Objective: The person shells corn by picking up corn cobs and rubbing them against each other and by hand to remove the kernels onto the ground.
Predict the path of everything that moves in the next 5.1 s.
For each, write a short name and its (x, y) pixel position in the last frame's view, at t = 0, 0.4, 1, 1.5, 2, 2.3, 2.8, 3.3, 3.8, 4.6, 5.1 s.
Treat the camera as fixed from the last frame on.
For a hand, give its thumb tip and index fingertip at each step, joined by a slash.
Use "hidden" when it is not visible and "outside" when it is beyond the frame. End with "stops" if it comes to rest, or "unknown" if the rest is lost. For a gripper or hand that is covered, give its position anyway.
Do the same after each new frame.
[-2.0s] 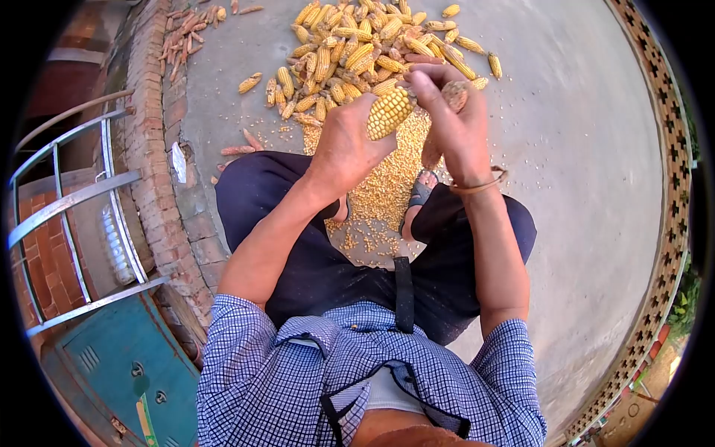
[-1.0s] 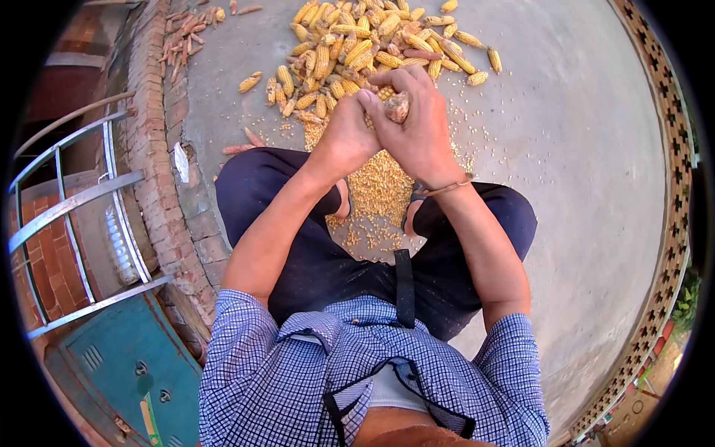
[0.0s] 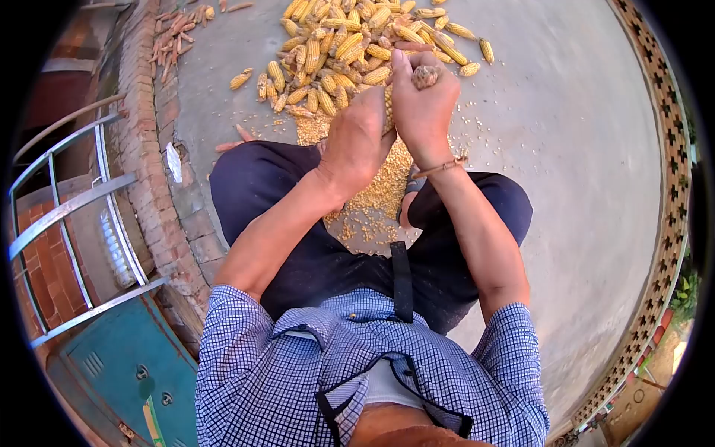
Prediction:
yellow ear of corn: (388, 106) (376, 85) (379, 89) (375, 118) (383, 100) (385, 96) (388, 90) (391, 99) (386, 88) (388, 88) (379, 88)
bare reddish-brown corn cob: (425, 78) (420, 105) (414, 99) (400, 102) (419, 93) (386, 90) (425, 114) (416, 118) (417, 84) (417, 77) (410, 111)
left hand: (392, 122)/(386, 93) (388, 107)/(380, 76) (397, 116)/(384, 90) (396, 124)/(396, 105) (402, 122)/(397, 100) (395, 132)/(396, 123) (396, 114)/(385, 85) (379, 83)/(401, 98) (404, 102)/(396, 97) (397, 88)/(404, 86) (365, 68)/(402, 73)
right hand: (385, 61)/(392, 72) (392, 50)/(391, 48) (392, 46)/(390, 58) (365, 91)/(386, 92) (381, 73)/(388, 74) (361, 89)/(389, 99) (417, 51)/(410, 50) (403, 54)/(397, 51) (397, 59)/(407, 50) (391, 54)/(397, 57) (402, 41)/(395, 47)

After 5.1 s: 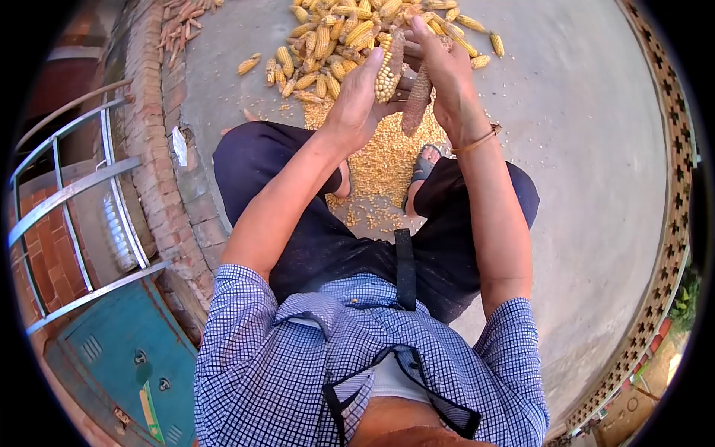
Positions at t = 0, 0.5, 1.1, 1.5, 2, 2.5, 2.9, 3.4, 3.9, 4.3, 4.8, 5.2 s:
yellow ear of corn: (390, 67) (394, 87) (387, 66) (390, 48) (387, 64) (390, 81) (391, 62) (386, 61) (391, 60) (394, 56) (403, 66) (406, 59)
bare reddish-brown corn cob: (420, 92) (421, 54) (425, 85) (404, 61) (423, 92) (420, 54) (409, 89) (418, 52) (417, 79) (417, 85) (422, 79) (424, 74)
left hand: (376, 47)/(413, 54) (398, 62)/(420, 73) (379, 48)/(406, 51) (385, 51)/(407, 58) (383, 49)/(409, 52) (385, 52)/(413, 60) (385, 45)/(408, 54) (394, 57)/(410, 71) (379, 44)/(415, 55) (401, 57)/(399, 53) (400, 52)/(408, 75) (388, 55)/(405, 66)
right hand: (413, 23)/(407, 30) (392, 34)/(414, 41) (412, 24)/(407, 32) (375, 44)/(405, 29) (405, 27)/(401, 36) (394, 31)/(402, 48) (399, 24)/(393, 34) (387, 30)/(403, 43) (404, 21)/(405, 42) (401, 22)/(395, 37) (426, 16)/(408, 30) (444, 10)/(410, 19)

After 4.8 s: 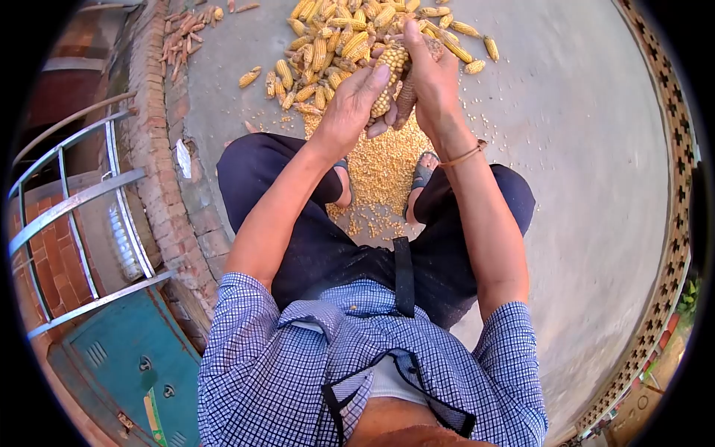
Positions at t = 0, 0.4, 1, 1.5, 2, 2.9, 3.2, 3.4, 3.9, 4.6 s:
yellow ear of corn: (389, 76) (393, 68) (408, 79) (406, 76) (400, 74) (394, 61) (391, 61) (397, 69) (392, 57) (393, 65)
bare reddish-brown corn cob: (410, 87) (410, 83) (425, 93) (427, 90) (420, 93) (423, 88) (413, 90) (412, 98) (411, 91) (408, 99)
left hand: (385, 62)/(395, 84) (374, 66)/(393, 76) (388, 77)/(399, 100) (406, 95)/(392, 98) (383, 78)/(401, 97) (394, 90)/(401, 89) (389, 91)/(393, 70) (397, 96)/(401, 80) (391, 81)/(399, 86) (394, 87)/(395, 70)
right hand: (409, 25)/(395, 40) (424, 18)/(394, 29) (434, 19)/(413, 36) (425, 26)/(408, 39) (418, 24)/(400, 39) (423, 23)/(394, 32) (420, 22)/(389, 29) (410, 27)/(392, 39) (412, 26)/(389, 43) (394, 33)/(388, 47)

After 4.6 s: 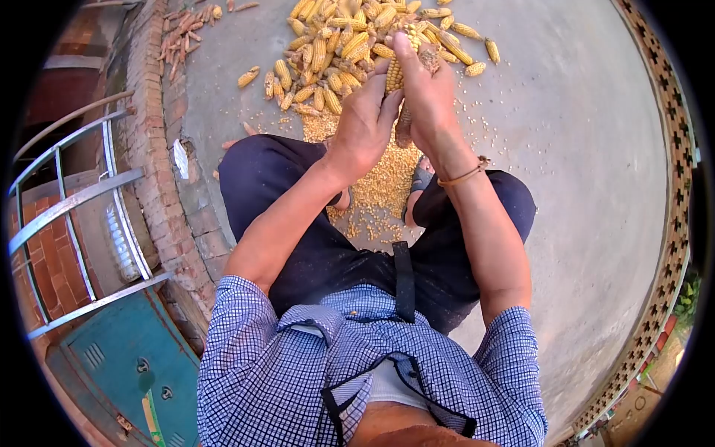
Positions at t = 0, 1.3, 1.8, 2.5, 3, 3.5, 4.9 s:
yellow ear of corn: (397, 69) (404, 81) (392, 70) (391, 62) (406, 84) (407, 66) (391, 67)
bare reddish-brown corn cob: (411, 105) (432, 78) (418, 103) (426, 96) (445, 69) (430, 86) (451, 98)
left hand: (397, 92)/(398, 74) (404, 99)/(412, 107) (393, 86)/(398, 100) (388, 88)/(386, 83) (402, 113)/(400, 85) (377, 75)/(388, 91) (354, 63)/(395, 86)
right hand: (399, 36)/(391, 50) (416, 35)/(405, 49) (410, 36)/(394, 48) (436, 27)/(412, 35) (423, 36)/(410, 52) (438, 21)/(411, 38) (459, 26)/(441, 36)

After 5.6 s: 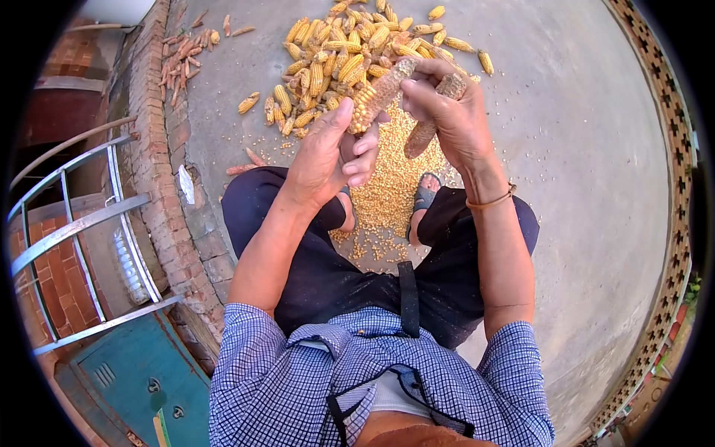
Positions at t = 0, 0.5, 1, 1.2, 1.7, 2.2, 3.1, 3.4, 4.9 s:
yellow ear of corn: (380, 95) (379, 101) (378, 137) (395, 133) (386, 115) (352, 108) (347, 106) (347, 109) (409, 76)
bare reddish-brown corn cob: (433, 116) (418, 133) (401, 119) (423, 142) (443, 151) (407, 164) (376, 165) (377, 164) (423, 158)
left hand: (342, 99)/(384, 117) (369, 113)/(387, 118) (392, 141)/(397, 149) (397, 139)/(397, 152) (352, 102)/(367, 123) (340, 97)/(347, 74) (330, 108)/(346, 70) (328, 107)/(355, 73) (332, 115)/(351, 70)
right hand: (406, 82)/(404, 69) (370, 116)/(387, 84) (367, 106)/(397, 116) (395, 86)/(407, 112) (402, 95)/(398, 113) (363, 115)/(367, 121) (340, 133)/(346, 131) (341, 134)/(349, 132) (423, 78)/(394, 84)

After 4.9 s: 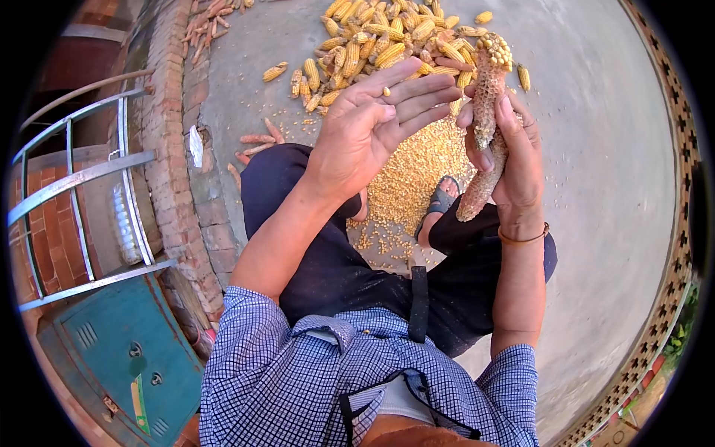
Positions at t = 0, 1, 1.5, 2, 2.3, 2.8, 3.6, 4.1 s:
yellow ear of corn: (488, 89) (498, 109) (460, 85) (386, 89) (394, 106) (411, 154) (416, 148) (420, 144)
bare reddish-brown corn cob: (484, 179) (503, 194) (478, 175) (474, 127) (486, 123) (469, 119) (446, 114) (450, 140)
left hand: (395, 109)/(422, 63) (424, 192)/(443, 167) outside (379, 74)/(419, 82) (392, 94)/(425, 119) (429, 168)/(425, 173) (413, 142)/(415, 137) (436, 167)/(429, 168)
right hand: (503, 96)/(469, 93) (518, 129)/(461, 109) (465, 107)/(443, 101) (440, 116)/(458, 88) (462, 103)/(468, 88) (415, 145)/(438, 140) (429, 106)/(442, 119) (421, 121)/(437, 125)

